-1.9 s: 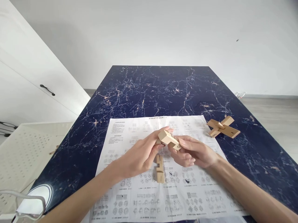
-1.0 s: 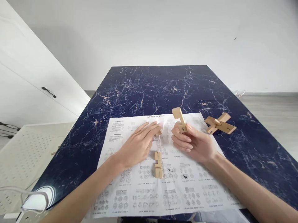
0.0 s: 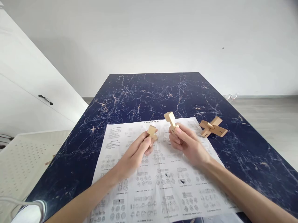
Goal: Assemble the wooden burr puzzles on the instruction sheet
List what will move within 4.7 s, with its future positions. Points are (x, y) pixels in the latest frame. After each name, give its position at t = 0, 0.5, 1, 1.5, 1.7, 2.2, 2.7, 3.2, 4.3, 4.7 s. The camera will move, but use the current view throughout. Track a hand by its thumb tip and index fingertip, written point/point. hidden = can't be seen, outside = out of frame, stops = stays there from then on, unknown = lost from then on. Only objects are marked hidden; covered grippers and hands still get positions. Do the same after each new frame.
light notched wooden block: (171, 122) (158, 139) (159, 140) (159, 139) (159, 139) (158, 138) (158, 138) (158, 137) (145, 127) (155, 134)
light notched wooden block: (152, 133) (154, 141) (157, 142) (158, 141) (158, 142) (159, 142) (158, 142) (158, 142) (147, 132) (156, 139)
light notched wooden block: hidden hidden hidden hidden hidden hidden hidden hidden (158, 136) (165, 145)
left hand: (151, 138)/(157, 143) (162, 144)/(166, 141) (162, 149)/(163, 131) (163, 152)/(166, 134) (163, 154)/(165, 134) (164, 155)/(165, 133) (163, 154)/(164, 133) (163, 154)/(164, 133) (156, 142)/(148, 123) (162, 154)/(158, 128)
right hand: (174, 127)/(175, 137) (159, 145)/(163, 148) (160, 146)/(164, 148) (163, 143)/(167, 149) (163, 142)/(168, 150) (164, 138)/(166, 151) (164, 138)/(166, 150) (164, 138)/(164, 149) (161, 136)/(160, 135) (165, 140)/(164, 148)

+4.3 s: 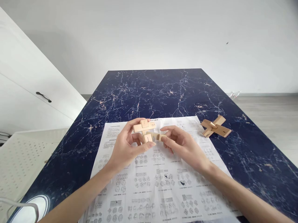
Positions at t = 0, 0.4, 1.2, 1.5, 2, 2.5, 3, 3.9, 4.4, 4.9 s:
light notched wooden block: (144, 127) (153, 135) (155, 142) (158, 142) (146, 146) (149, 159) (144, 162) (223, 146) stops
light notched wooden block: (146, 133) (154, 141) (157, 150) (159, 149) (148, 153) (149, 167) (145, 165) (222, 147) stops
light notched wooden block: (157, 137) (164, 147) (161, 149) (163, 149) (149, 147) (149, 159) (146, 159) (222, 145) stops
left hand: (155, 143)/(147, 122) (162, 156)/(157, 128) (166, 162)/(163, 135) (166, 166)/(162, 136) (157, 185)/(150, 147) (158, 219)/(156, 168) (151, 202)/(149, 152) (106, 175)/(95, 150) (101, 175)/(96, 152) (100, 174)/(94, 152)
right hand: (160, 137)/(159, 135) (164, 142)/(163, 150) (163, 149)/(170, 159) (167, 147)/(163, 159) (196, 164)/(191, 144) (160, 190)/(168, 191) (152, 183)/(163, 197) (232, 161)/(233, 174) (196, 188)/(193, 196) (191, 184)/(189, 190)

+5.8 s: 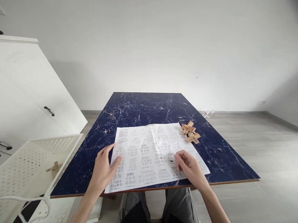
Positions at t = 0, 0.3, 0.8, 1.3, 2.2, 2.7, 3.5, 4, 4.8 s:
flat wooden slat with closed slot: (188, 128) (188, 128) (188, 128) (188, 128) (187, 127) (167, 127) (145, 136) stops
flat notched wooden slat marked 2: (188, 127) (188, 127) (188, 127) (188, 127) (188, 126) (166, 126) (143, 136) stops
flat notched wooden slat marked 3: (187, 128) (187, 128) (187, 128) (187, 128) (186, 127) (168, 127) (145, 137) stops
left hand: (120, 156)/(115, 145) (119, 156)/(115, 146) (117, 156)/(113, 147) (116, 156)/(114, 148) (118, 154)/(113, 146) (122, 151)/(119, 141) (150, 148)/(149, 128) stops
right hand: (175, 155)/(175, 162) (175, 156)/(175, 163) (174, 156)/(174, 165) (173, 156)/(173, 165) (190, 128)/(194, 132) (172, 125)/(173, 132) (150, 131)/(155, 143) stops

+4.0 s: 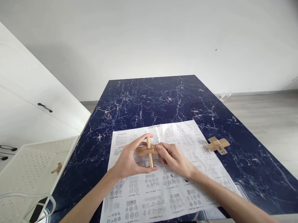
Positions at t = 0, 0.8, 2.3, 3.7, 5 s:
flat wooden slat with closed slot: (149, 151) (149, 153) (150, 156) (151, 155) (147, 161)
left hand: (158, 170)/(153, 134) (157, 171)/(154, 137) (158, 175)/(154, 139) (158, 180)/(148, 131) (155, 182)/(148, 136)
right hand: (157, 145)/(163, 161) (157, 148)/(165, 162) (157, 152)/(163, 164) (158, 151)/(166, 164) (156, 157)/(162, 166)

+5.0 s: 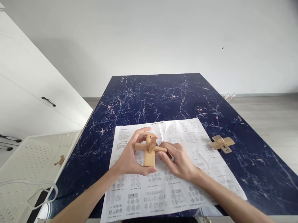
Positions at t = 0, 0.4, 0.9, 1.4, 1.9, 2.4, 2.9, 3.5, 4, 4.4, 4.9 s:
flat wooden slat with closed slot: (149, 155) (149, 152) (150, 154) (154, 147) (154, 149) (153, 146) (152, 143) (152, 146) (155, 140) (158, 139) hidden
flat notched wooden slat marked 2: (150, 147) (150, 147) (151, 147) (152, 144) (152, 148) (156, 147) (165, 134) (163, 133) stops
flat notched wooden slat marked 3: (151, 143) (151, 142) (152, 143) (153, 147) (154, 151) (155, 154) (152, 149) (153, 154) (153, 155) stops
left hand: (157, 175)/(152, 131) (156, 165)/(155, 135) (157, 171)/(156, 137) (158, 178)/(154, 129) (160, 178)/(159, 134) (161, 176)/(156, 132) (161, 165)/(153, 129) (163, 173)/(155, 130) (164, 176)/(156, 130) (153, 152)/(164, 139) (156, 157)/(165, 139)
right hand: (158, 151)/(164, 161) (158, 151)/(165, 162) (158, 152)/(166, 162) (162, 145)/(167, 161) (161, 147)/(168, 163) (167, 143)/(174, 162) (167, 132)/(178, 147) (162, 145)/(160, 146) (164, 141)/(162, 140) (164, 140)/(163, 141) (164, 140)/(161, 140)

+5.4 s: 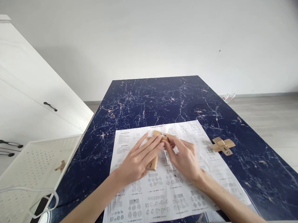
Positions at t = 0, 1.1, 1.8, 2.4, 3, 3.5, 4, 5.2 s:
flat wooden slat with closed slot: hidden (160, 142) (153, 146) (154, 149) (136, 146) (113, 145) (110, 142) (109, 143)
flat notched wooden slat marked 2: (162, 136) (159, 134) (169, 149) stops
flat notched wooden slat marked 3: (153, 162) (145, 150) (148, 155) (148, 153) (130, 149) (108, 149) (105, 148) (104, 149)
left hand: (159, 164)/(168, 146) (144, 145)/(144, 137) (162, 165)/(154, 135) (161, 162)/(155, 137) (142, 156)/(136, 134) (121, 151)/(111, 135) (117, 148)/(108, 135) (117, 148)/(105, 135)
right hand: (166, 140)/(166, 142) (168, 135)/(167, 137) (161, 147)/(159, 150) stops

